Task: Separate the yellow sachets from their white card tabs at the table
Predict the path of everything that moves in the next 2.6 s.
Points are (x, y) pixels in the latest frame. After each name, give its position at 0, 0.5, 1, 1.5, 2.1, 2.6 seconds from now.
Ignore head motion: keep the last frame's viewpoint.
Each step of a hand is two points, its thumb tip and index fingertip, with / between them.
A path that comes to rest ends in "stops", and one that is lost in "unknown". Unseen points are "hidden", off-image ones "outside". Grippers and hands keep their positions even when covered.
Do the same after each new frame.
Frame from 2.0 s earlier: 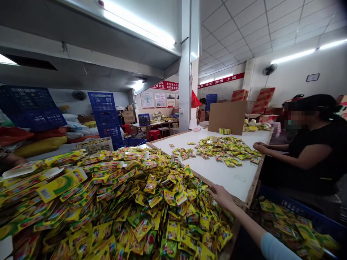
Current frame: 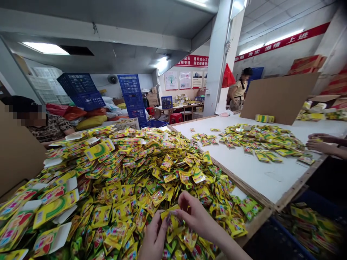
yellow sachet: (172, 222) (188, 221) (173, 223) (152, 226) outside hidden
small yellow carton with white flap: hidden hidden hidden hidden outside (215, 165)
left hand: (169, 217)/(172, 213) (149, 214)/(152, 205) (38, 247)/(52, 223) unknown
right hand: (175, 212)/(177, 207) (186, 218)/(183, 214) unknown

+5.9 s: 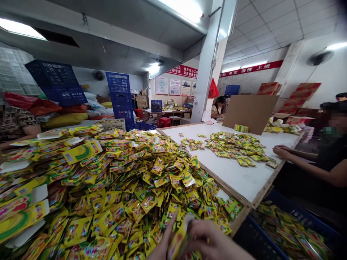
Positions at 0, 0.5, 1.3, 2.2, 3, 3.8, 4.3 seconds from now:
green sachet: hidden hidden (166, 188) (220, 202) (187, 202) hidden hidden
small yellow carton with white flap: hidden hidden hidden hidden (143, 214) outside (214, 182)
left hand: outside/(179, 215) (155, 186)/(160, 179) (144, 194)/(146, 193) (192, 189)/(194, 175) (157, 215)/(157, 212) outside/(173, 247) (190, 219)/(185, 192)
right hand: (188, 242)/(191, 251) (177, 181)/(177, 174) (169, 177)/(163, 177) (219, 199)/(217, 200) (181, 206)/(180, 205) outside (221, 186)/(219, 182)

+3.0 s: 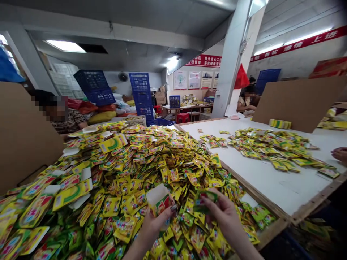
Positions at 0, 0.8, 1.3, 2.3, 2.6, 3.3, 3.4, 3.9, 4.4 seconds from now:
small yellow carton with white flap: (160, 204) (172, 256) (237, 183) hidden hidden hidden hidden hidden hidden
yellow sachet: hidden hidden hidden (183, 203) (189, 204) (219, 198) (216, 197) (190, 215) hidden
small yellow carton with white flap: hidden hidden hidden hidden hidden (181, 158) (181, 161) (160, 213) (172, 229)
left hand: (173, 207)/(173, 203) outside/(189, 240) (207, 217)/(203, 189) (182, 199)/(184, 200) (191, 210)/(189, 203) (180, 159)/(181, 158) (178, 162)/(180, 161) (173, 211)/(174, 205) (189, 255)/(191, 235)
right hand: (198, 203)/(197, 201) (184, 254)/outside (246, 188)/(244, 183) (191, 203)/(187, 207) (192, 198)/(194, 185) (217, 199)/(213, 189) (213, 197)/(208, 186) (187, 217)/(186, 214) (184, 226)/(181, 234)

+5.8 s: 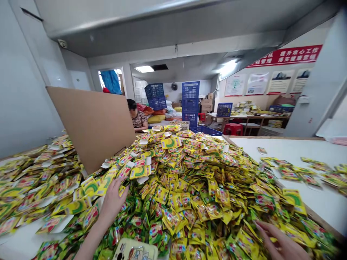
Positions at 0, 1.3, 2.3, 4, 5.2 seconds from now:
yellow sachet: hidden (211, 210) (229, 220) (217, 253) outside
small yellow carton with white flap: hidden hidden hidden (185, 232) outside
left hand: (128, 185)/(128, 177) (206, 212)/(205, 213) (186, 161)/(182, 149) (183, 235)/(172, 211) outside
right hand: (257, 232)/(254, 224) (222, 226)/(220, 231) (227, 220)/(224, 219) (219, 257)/(213, 243) outside

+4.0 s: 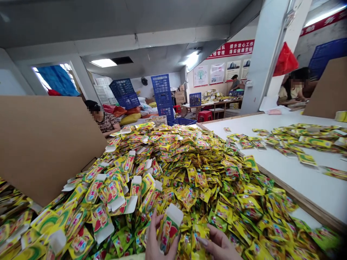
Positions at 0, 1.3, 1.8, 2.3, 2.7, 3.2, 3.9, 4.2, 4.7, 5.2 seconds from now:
yellow sachet: (201, 234) outside hidden hidden hidden hidden hidden hidden hidden hidden
small yellow carton with white flap: (170, 228) outside outside outside hidden hidden hidden hidden hidden hidden
small yellow carton with white flap: hidden hidden hidden hidden hidden hidden (162, 258) outside outside outside
green sachet: hidden hidden hidden hidden hidden hidden hidden (219, 218) (198, 258) hidden
left hand: (169, 233)/(154, 213) outside unknown
right hand: (202, 238)/(197, 226) outside outside outside (223, 227)/(220, 207) (229, 224)/(221, 210) (228, 209)/(224, 207) (217, 222)/(215, 219) (205, 255)/(197, 259) outside

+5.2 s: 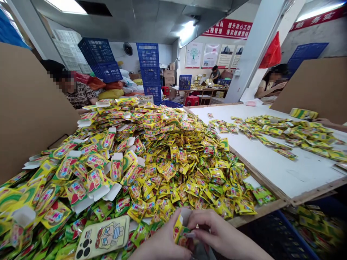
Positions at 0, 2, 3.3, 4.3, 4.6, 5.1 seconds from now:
black-handled scissors: hidden (233, 186) (165, 234) (162, 234) (169, 259) (191, 201)
small teal spool: hidden hidden (157, 207) (151, 210) (150, 214) (167, 225)
right hand: (196, 231)/(193, 237) (245, 178)/(236, 173) (178, 249)/(176, 241) (174, 255)/(171, 239) outside/(173, 258) (197, 210)/(196, 202)

